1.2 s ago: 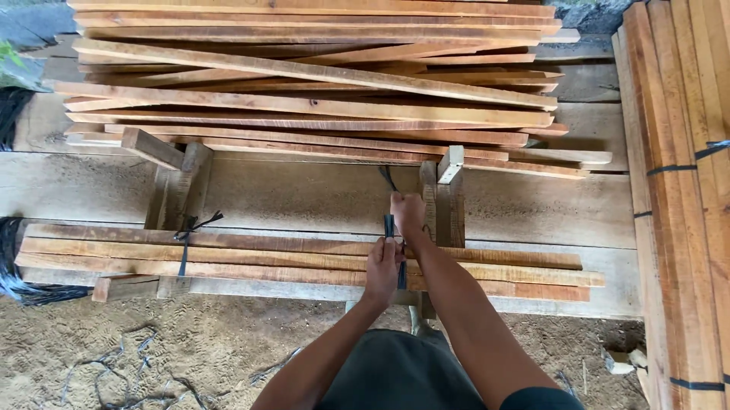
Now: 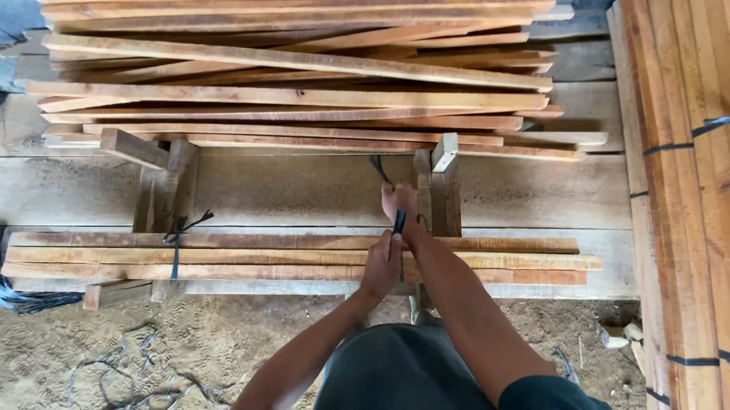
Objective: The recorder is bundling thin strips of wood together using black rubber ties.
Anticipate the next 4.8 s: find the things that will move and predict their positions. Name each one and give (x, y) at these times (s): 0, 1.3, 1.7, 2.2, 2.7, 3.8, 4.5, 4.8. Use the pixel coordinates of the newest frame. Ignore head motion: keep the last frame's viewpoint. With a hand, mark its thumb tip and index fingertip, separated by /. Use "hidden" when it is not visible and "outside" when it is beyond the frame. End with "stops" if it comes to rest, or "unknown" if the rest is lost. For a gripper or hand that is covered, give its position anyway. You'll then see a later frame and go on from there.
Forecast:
black rubber tie: (399, 222) (387, 228) (395, 243) (384, 220) (385, 228) (397, 233) (392, 246) (392, 248)
left hand: (396, 234)/(400, 253) (383, 235)/(388, 254) (392, 251)/(394, 260) (378, 227)/(388, 243) (379, 232)/(387, 251) (381, 198)/(384, 208) (388, 226)/(378, 235) (389, 220)/(386, 231)
right hand: (388, 186)/(389, 201) (386, 186)/(388, 201) (377, 200)/(382, 214) (388, 186)/(389, 201) (378, 198)/(382, 215) (401, 228)/(406, 233) (399, 248)/(392, 237) (399, 248)/(389, 239)

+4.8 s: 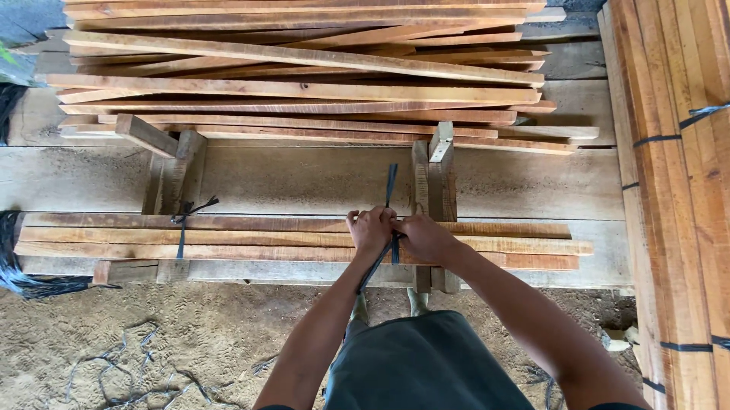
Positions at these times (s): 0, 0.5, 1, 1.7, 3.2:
black rubber tie: (394, 236) (399, 224) stops
left hand: (391, 208)/(388, 220) (400, 205)/(398, 219) (401, 214)/(401, 206) (403, 215)/(396, 213) (394, 222)/(382, 214)
right hand: (400, 234)/(390, 226) (423, 216)/(419, 226) (406, 182)/(395, 190) (405, 221)/(403, 211) (395, 224)/(405, 224)

